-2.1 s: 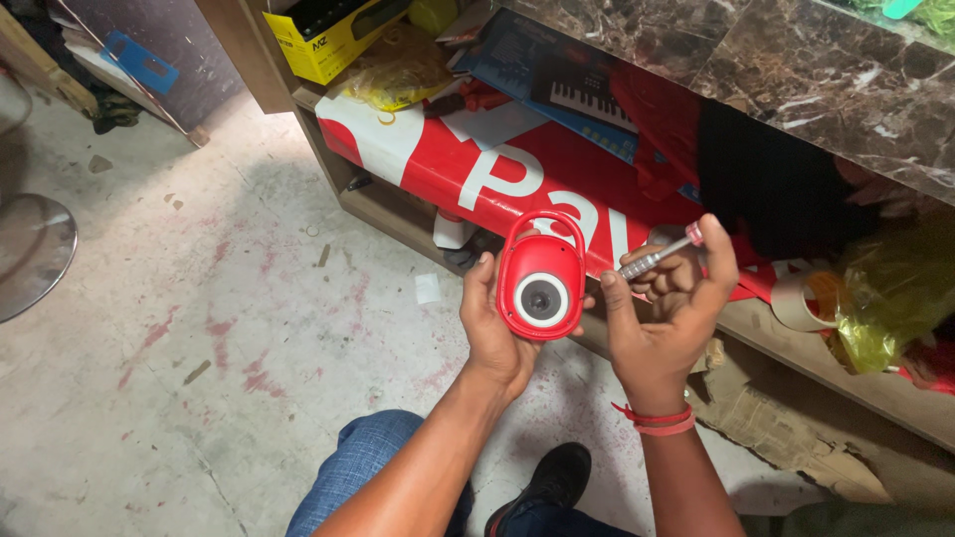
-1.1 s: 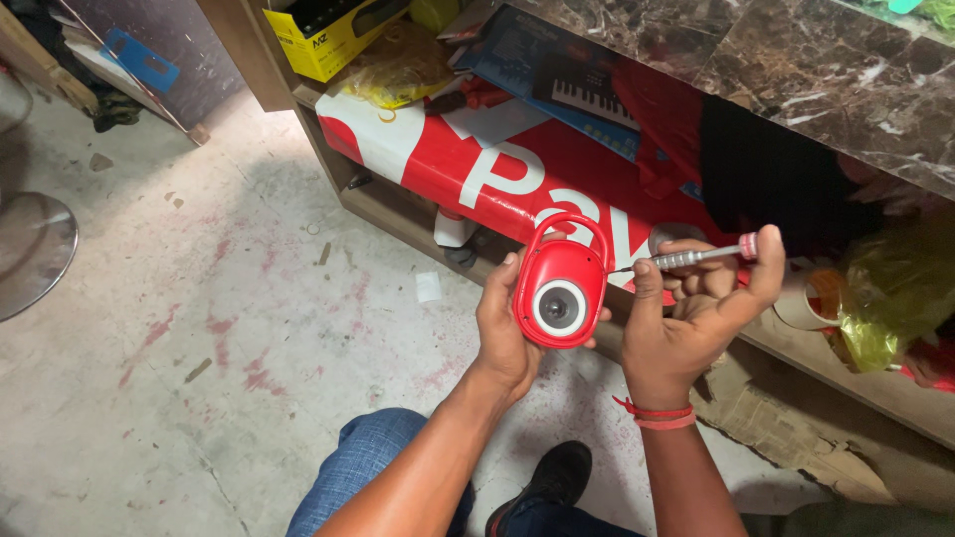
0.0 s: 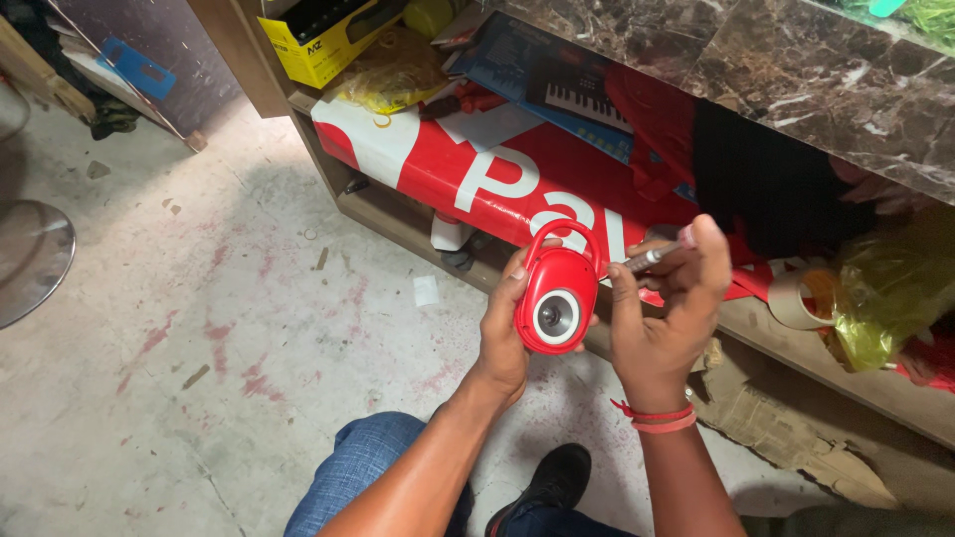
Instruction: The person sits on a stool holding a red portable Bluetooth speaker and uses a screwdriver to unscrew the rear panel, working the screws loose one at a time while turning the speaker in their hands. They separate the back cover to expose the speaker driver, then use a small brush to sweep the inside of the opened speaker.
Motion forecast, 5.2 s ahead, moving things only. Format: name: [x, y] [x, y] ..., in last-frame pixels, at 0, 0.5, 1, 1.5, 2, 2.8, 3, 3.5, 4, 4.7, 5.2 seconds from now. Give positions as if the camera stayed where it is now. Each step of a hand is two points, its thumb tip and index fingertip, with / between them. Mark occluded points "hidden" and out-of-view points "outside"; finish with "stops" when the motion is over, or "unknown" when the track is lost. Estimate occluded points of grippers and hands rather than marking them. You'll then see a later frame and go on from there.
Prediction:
silver screwdriver with pink cap: [651, 258] [695, 260] [685, 267] [652, 276] [636, 261] [690, 256] [686, 255] [627, 267] [623, 267] [634, 264] [653, 262]
left hand: [520, 266]/[559, 244] [513, 262]/[559, 239] [500, 255]/[560, 235] [504, 259]/[564, 245] [524, 272]/[561, 251] [512, 268]/[564, 251] [500, 259]/[568, 257] stops
right hand: [613, 267]/[702, 227] [650, 264]/[775, 249] [639, 268]/[761, 253] [612, 278]/[700, 259] [609, 273]/[675, 225] [660, 259]/[762, 216] [652, 258]/[759, 210] [588, 282]/[680, 209] [584, 282]/[675, 210] [597, 274]/[686, 210] [614, 270]/[710, 223]

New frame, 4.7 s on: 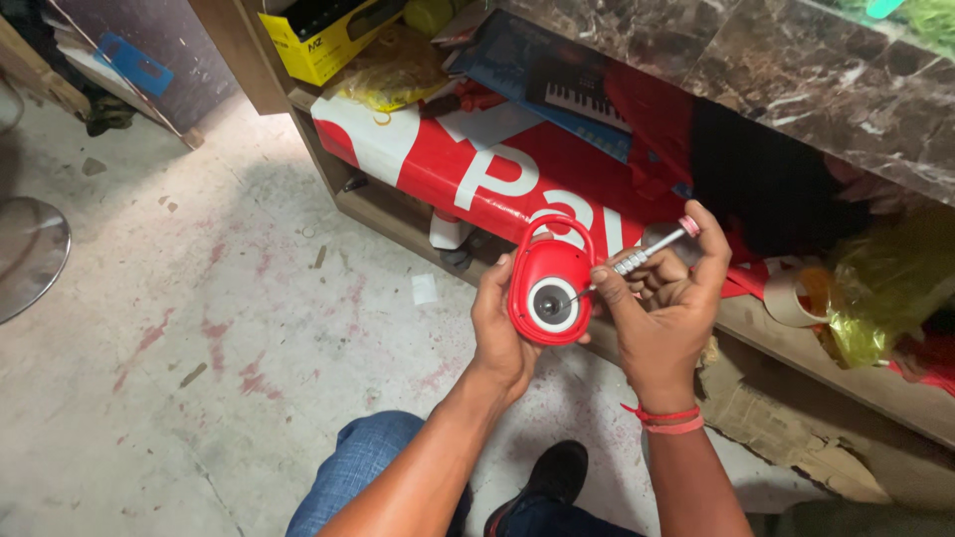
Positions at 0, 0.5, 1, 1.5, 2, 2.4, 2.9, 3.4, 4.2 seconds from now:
red portable Bluetooth speaker: [551, 283] [549, 280] [555, 275] [557, 272] [561, 275] [564, 277] [564, 283] [569, 294] [570, 298]
silver screwdriver with pink cap: [634, 261] [653, 259] [641, 273] [646, 269] [641, 267] [634, 266] [629, 268] [687, 260] [654, 262]
left hand: [501, 253]/[562, 248] [500, 256]/[554, 244] [510, 263]/[546, 231] [512, 266]/[546, 229] [519, 269]/[550, 233] [520, 273]/[551, 232] [524, 268]/[555, 237] [537, 263]/[576, 255] [536, 261]/[582, 275]
right hand: [598, 271]/[685, 207] [615, 267]/[710, 221] [607, 281]/[700, 247] [618, 275]/[701, 242] [610, 272]/[690, 237] [603, 272]/[674, 235] [598, 272]/[664, 229] [654, 256]/[757, 234] [628, 261]/[725, 222]

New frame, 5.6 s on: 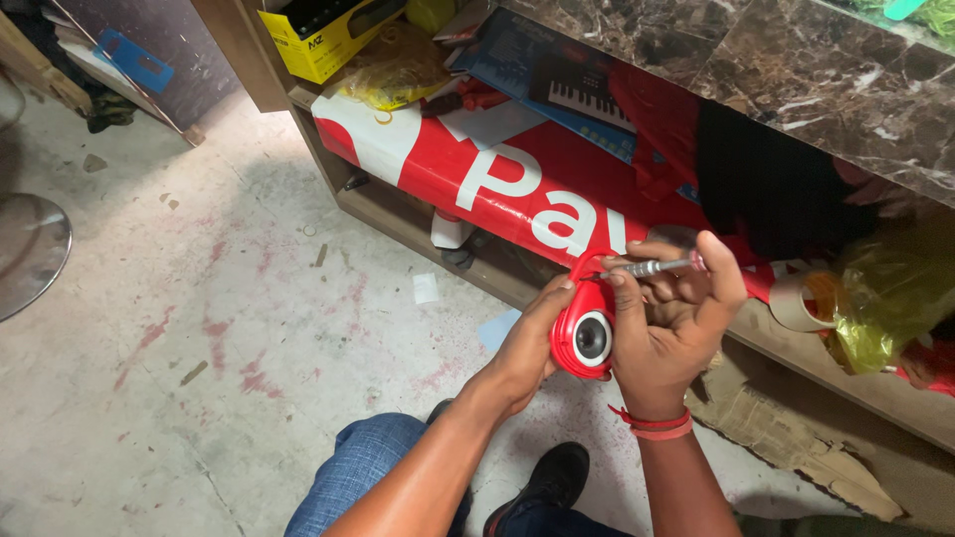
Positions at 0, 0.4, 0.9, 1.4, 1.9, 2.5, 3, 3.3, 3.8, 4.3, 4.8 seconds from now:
red portable Bluetooth speaker: [585, 319] [585, 319] [577, 304] [537, 276] [537, 274] [528, 275] [528, 278] [526, 277] [520, 271] [543, 283] [556, 289]
silver screwdriver with pink cap: [648, 268] [642, 261] [672, 257] [650, 278] [631, 291] [604, 288] [598, 289] [603, 286] [603, 273] [692, 264] [681, 272]
left hand: [564, 286]/[594, 278] [565, 284]/[599, 277] [547, 273]/[585, 277] [488, 250]/[554, 253] [485, 251]/[552, 256] [486, 257]/[539, 259] [487, 258]/[542, 262] [483, 255]/[538, 258] [483, 255]/[531, 249] [498, 253]/[562, 259] [513, 259]/[574, 269]
right hand: [619, 277]/[705, 239] [610, 277]/[704, 226] [634, 266]/[745, 230] [623, 277]/[705, 235] [601, 292]/[674, 248] [589, 298]/[633, 250] [585, 302]/[617, 252] [592, 300]/[625, 244] [579, 289]/[637, 230] [651, 263]/[781, 244] [641, 269]/[763, 252]

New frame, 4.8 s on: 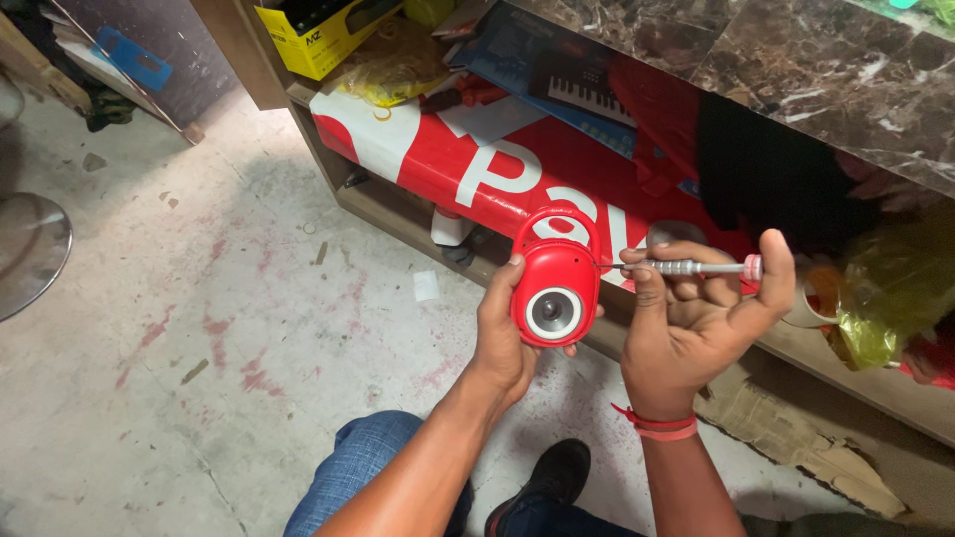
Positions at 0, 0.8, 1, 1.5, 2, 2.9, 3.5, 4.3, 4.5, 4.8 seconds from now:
silver screwdriver with pink cap: [682, 267] [665, 267] [657, 274] [652, 277] [652, 265] [682, 267] [669, 268] [653, 267] stops
left hand: [513, 255]/[574, 265] [553, 261]/[588, 255] [556, 271]/[582, 258] [576, 293]/[573, 258] [575, 294]/[568, 247] [561, 279]/[582, 264] [558, 276]/[581, 260] stops
right hand: [642, 264]/[766, 246] [641, 267]/[732, 254] [631, 273]/[719, 258] [626, 281]/[699, 249] [626, 270]/[701, 238] [653, 260]/[764, 241] [639, 266]/[742, 241] [624, 272]/[713, 237] stops

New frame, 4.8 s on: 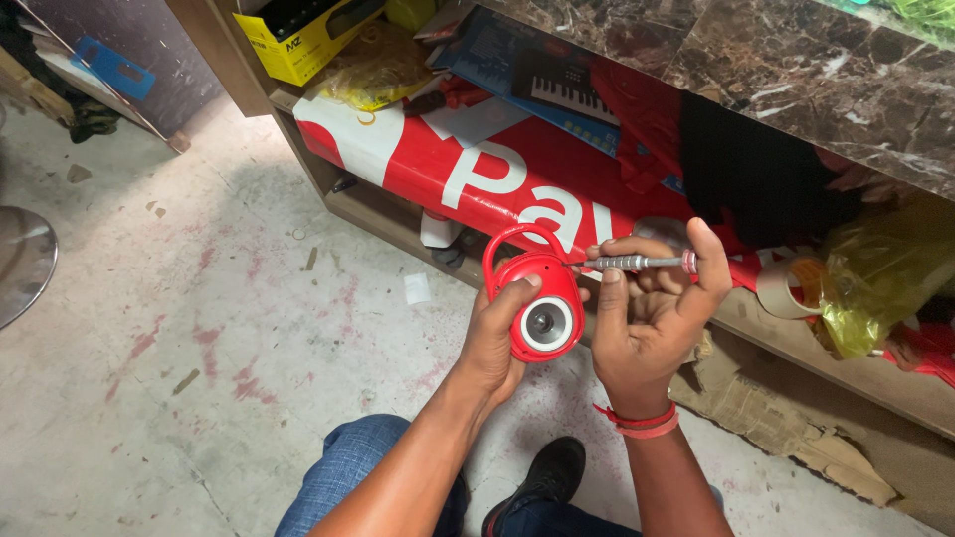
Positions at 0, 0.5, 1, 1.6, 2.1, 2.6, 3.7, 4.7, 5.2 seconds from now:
silver screwdriver with pink cap: [634, 263] [631, 262] [639, 262] [639, 261] [648, 258] [649, 258] [634, 258] [648, 270] [655, 257]
left hand: [536, 277]/[562, 259] [536, 277]/[561, 260] [535, 276]/[560, 258] [538, 278]/[562, 255] [541, 278]/[567, 257] [542, 282]/[571, 265] [515, 257]/[557, 253] [543, 281]/[557, 261] [550, 290]/[561, 266]
right hand: [608, 271]/[691, 230] [609, 268]/[683, 232] [621, 267]/[704, 233] [612, 265]/[704, 231] [620, 267]/[726, 227] [614, 263]/[735, 225] [612, 266]/[697, 230] [615, 268]/[703, 252] [620, 260]/[713, 229]

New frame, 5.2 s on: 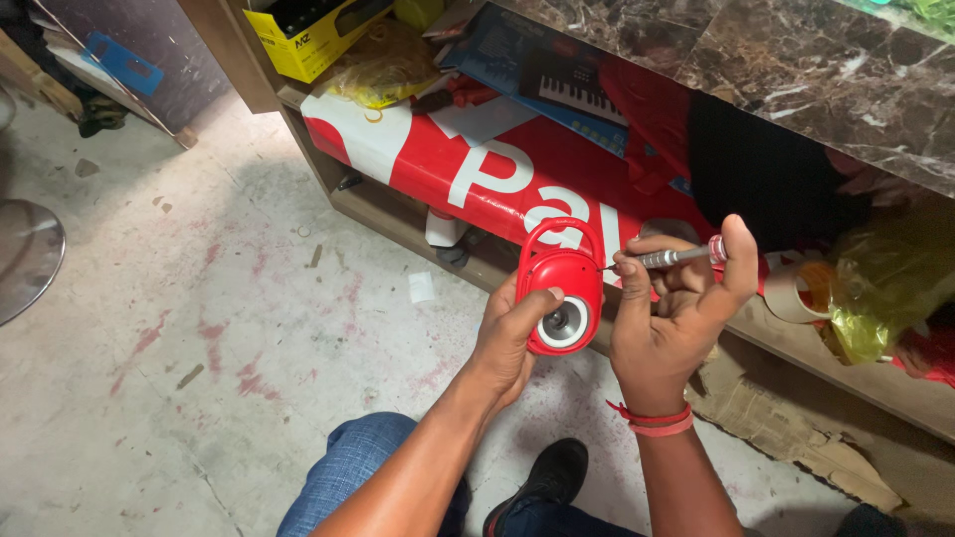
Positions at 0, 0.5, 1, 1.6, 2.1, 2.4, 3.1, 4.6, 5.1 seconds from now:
red portable Bluetooth speaker: [561, 292] [557, 293] [554, 291] [553, 294] [554, 294] [552, 293] [562, 302] [575, 314] [578, 314]
silver screwdriver with pink cap: [664, 258] [666, 254] [661, 254] [657, 257] [673, 254] [637, 263] [612, 276] [637, 264] [644, 263]
left hand: [557, 290]/[568, 266] [550, 288]/[575, 270] [545, 287]/[574, 270] [544, 291]/[575, 273] [543, 285]/[556, 268] [547, 284]/[555, 266] [556, 291]/[571, 269] [594, 328]/[586, 289] [594, 329]/[588, 290]
right hand: [628, 261]/[724, 231] [628, 261]/[727, 221] [632, 272]/[723, 222] [630, 266]/[711, 222] [641, 258]/[745, 218] [612, 267]/[707, 219] [588, 282]/[659, 241] [608, 273]/[698, 212] [615, 271]/[708, 214]

